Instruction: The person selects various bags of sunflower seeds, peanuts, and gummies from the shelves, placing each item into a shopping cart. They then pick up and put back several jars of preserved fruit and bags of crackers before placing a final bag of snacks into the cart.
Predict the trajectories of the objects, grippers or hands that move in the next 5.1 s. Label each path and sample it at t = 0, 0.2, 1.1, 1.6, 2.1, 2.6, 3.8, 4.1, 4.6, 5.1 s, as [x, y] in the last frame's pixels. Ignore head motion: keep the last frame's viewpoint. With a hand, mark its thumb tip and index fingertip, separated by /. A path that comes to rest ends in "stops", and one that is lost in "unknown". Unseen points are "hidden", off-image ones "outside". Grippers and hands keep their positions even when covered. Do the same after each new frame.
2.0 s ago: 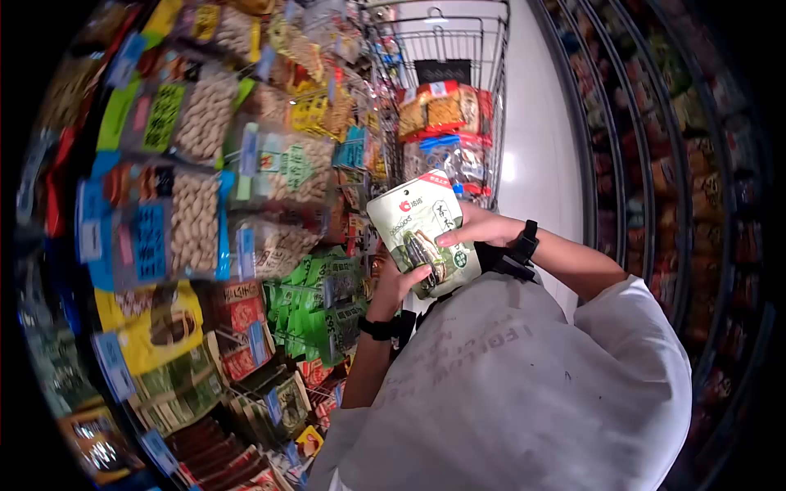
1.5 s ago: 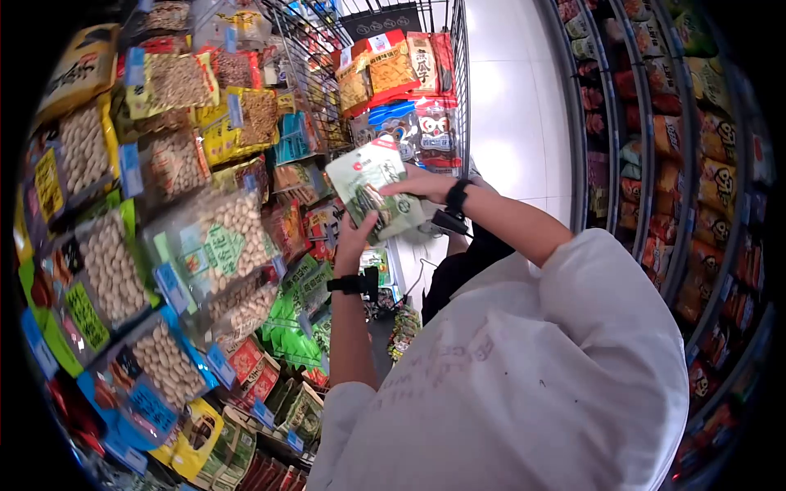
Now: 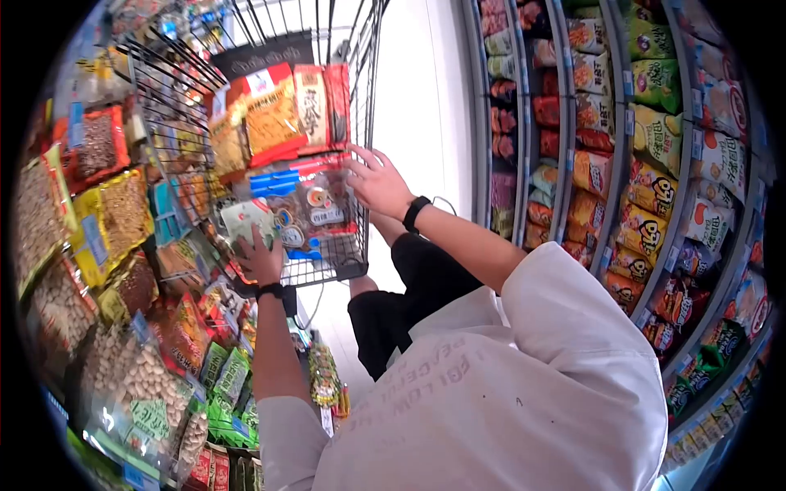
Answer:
left hand: [279, 240]/[252, 224] [261, 272]/[248, 261] outside outside outside stops
right hand: [358, 187]/[354, 179] [355, 194]/[350, 187] [187, 458]/[205, 443] unknown

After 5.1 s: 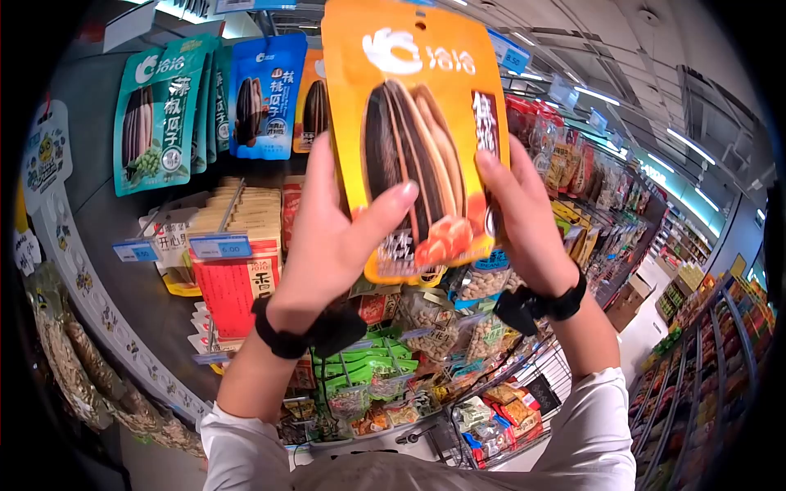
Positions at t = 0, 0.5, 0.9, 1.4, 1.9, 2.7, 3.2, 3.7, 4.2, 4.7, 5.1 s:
orange sunflower seed bags: [415, 141] [456, 364] [461, 434] [483, 434] [532, 420] [471, 452] stops
wire shopping cart: [513, 411] [513, 411] [513, 411] [513, 411] [513, 411] [513, 411] [509, 417] [505, 413] [490, 424] [467, 429] [467, 429]
left hand: [410, 182]/[377, 125] [454, 401]/[459, 362] [462, 434]/[466, 425] [498, 426]/[496, 423] [545, 415]/[543, 410] [498, 421]/[495, 422] [384, 430]/[381, 431] [308, 451]/[308, 451] [371, 371]/[381, 369] [295, 324]/[303, 293] [183, 209]/[216, 169]
right hand: [484, 150]/[471, 133] [481, 382]/[485, 359] [488, 437]/[485, 432] [510, 432]/[502, 436] [555, 463]/[550, 467] [539, 440]/[535, 442] [450, 463]/[455, 458] [434, 470]/[438, 470] [503, 468]/[495, 470] [623, 473]/[618, 456] [319, 107]/[331, 69]

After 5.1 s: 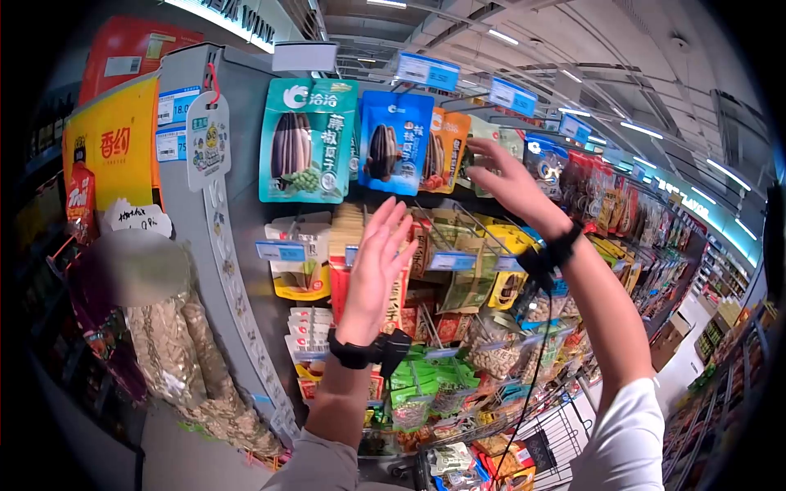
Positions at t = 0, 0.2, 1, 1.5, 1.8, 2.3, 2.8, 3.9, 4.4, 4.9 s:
blue sunflower seed bags: [394, 142] [394, 142] [423, 136] [430, 136] [431, 142] [464, 228] [480, 446] [501, 459] stops
left hand: [381, 224]/[392, 199] [361, 219]/[377, 196] [353, 214]/[362, 184] [381, 146]/[396, 146] [411, 153]/[389, 132] [423, 228]/[412, 191] [479, 452]/[475, 433] [502, 452]/[501, 445] [480, 449]/[479, 448] [335, 337]/[340, 323]
right hand: [471, 169]/[470, 139] [415, 132]/[424, 131] [428, 110]/[432, 114] [449, 103]/[450, 113] [453, 111]/[448, 119] [491, 227]/[467, 207] [495, 446]/[493, 434] outside [534, 490]/outside [503, 381]/[491, 370]

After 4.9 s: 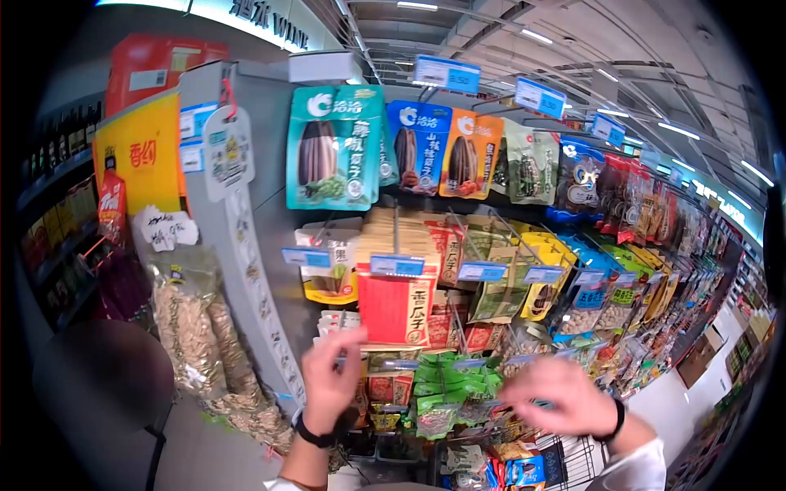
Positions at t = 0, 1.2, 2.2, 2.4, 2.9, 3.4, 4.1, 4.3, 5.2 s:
teal sunflower seed bags: [334, 147] [357, 144] [483, 466] outside [488, 458] [488, 451] [510, 448] stops
wire shopping cart: [522, 464] [522, 464] [522, 464] [522, 464] [522, 464] [522, 464] [522, 464] [526, 471] [488, 490]
left hand: [354, 344]/[360, 330] [283, 250]/[299, 217] [490, 447]/[497, 436] [485, 476]/[488, 473] [524, 447]/[519, 441] [477, 476]/[473, 477] outside outside [229, 474]/[234, 473]
right hand: [517, 402]/[507, 389] [363, 117]/[369, 128] [509, 465]/[508, 455] outside [540, 458]/[534, 455] [524, 455]/[522, 456] outside outside outside

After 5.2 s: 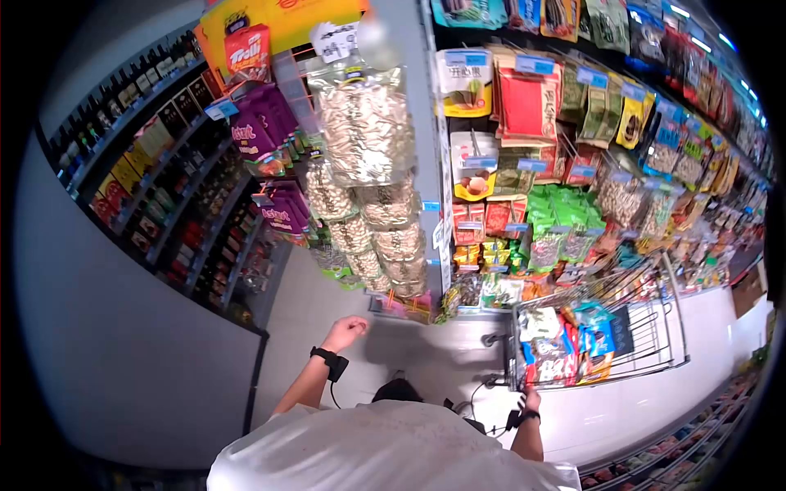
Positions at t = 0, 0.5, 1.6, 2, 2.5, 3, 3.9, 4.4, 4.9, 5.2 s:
purple Astavt gummy bags: [255, 126] [255, 126] [255, 126] [255, 126] [255, 126] [255, 126] [245, 146] [241, 171] [294, 210] [320, 224]
wire shopping cart: [589, 334] [564, 348] stops
left hand: [362, 324]/[366, 322] [320, 223]/[310, 197] [333, 163]/[323, 141] [328, 163]/[317, 140] [324, 170]/[334, 145] [245, 178]/[242, 160] [237, 154]/[236, 144] [228, 178]/[228, 165] [291, 240]/[294, 211] [310, 249]/[317, 224]
right hand: [530, 382]/[526, 383] [483, 242]/[486, 229] [358, 141]/[379, 127] [360, 141]/[379, 128] [367, 126]/[378, 121] [386, 144]/[407, 126] [247, 162]/[266, 124] [252, 152]/[268, 131] [293, 219]/[317, 190] [315, 229]/[336, 209]

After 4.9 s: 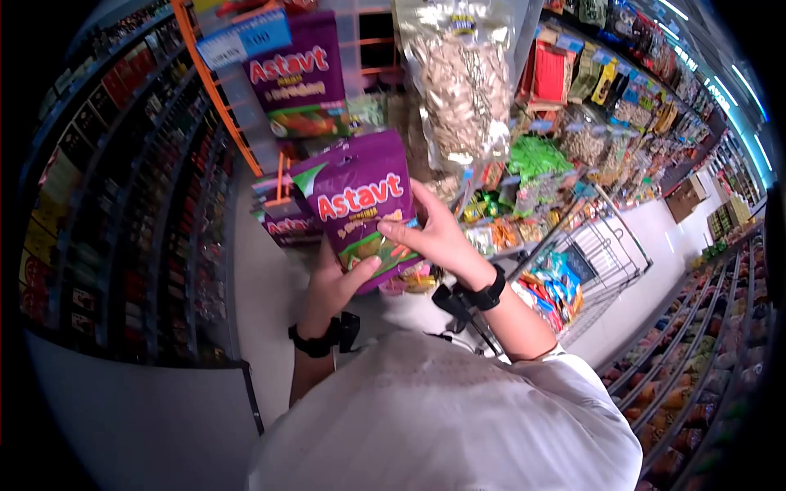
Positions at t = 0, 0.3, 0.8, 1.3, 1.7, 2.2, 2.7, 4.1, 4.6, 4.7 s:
purple Astavt gummy bags: [362, 211] [409, 222] [491, 288] [533, 331] [562, 322] [550, 335] [550, 335] hidden hidden hidden
purple Astavt gummy bag: [295, 80] [295, 80] hidden hidden hidden hidden hidden [299, 96] [296, 120] [293, 122]
left hand: [374, 257]/[356, 213] [408, 261]/[397, 223] [480, 305]/[485, 285] [528, 338]/[523, 332] [558, 330]/[555, 322] [528, 329]/[525, 328] [462, 295]/[463, 295] [279, 285]/[287, 277] [281, 234]/[298, 209] [263, 212]/[289, 187]
right hand: [383, 226]/[391, 176] [425, 232]/[421, 198] [513, 287]/[496, 285] [542, 333]/[533, 330] [566, 333]/[560, 332] [564, 361]/[557, 365] [521, 315]/[516, 316] [313, 135]/[311, 120] [327, 168]/[320, 137] [330, 188]/[325, 152]

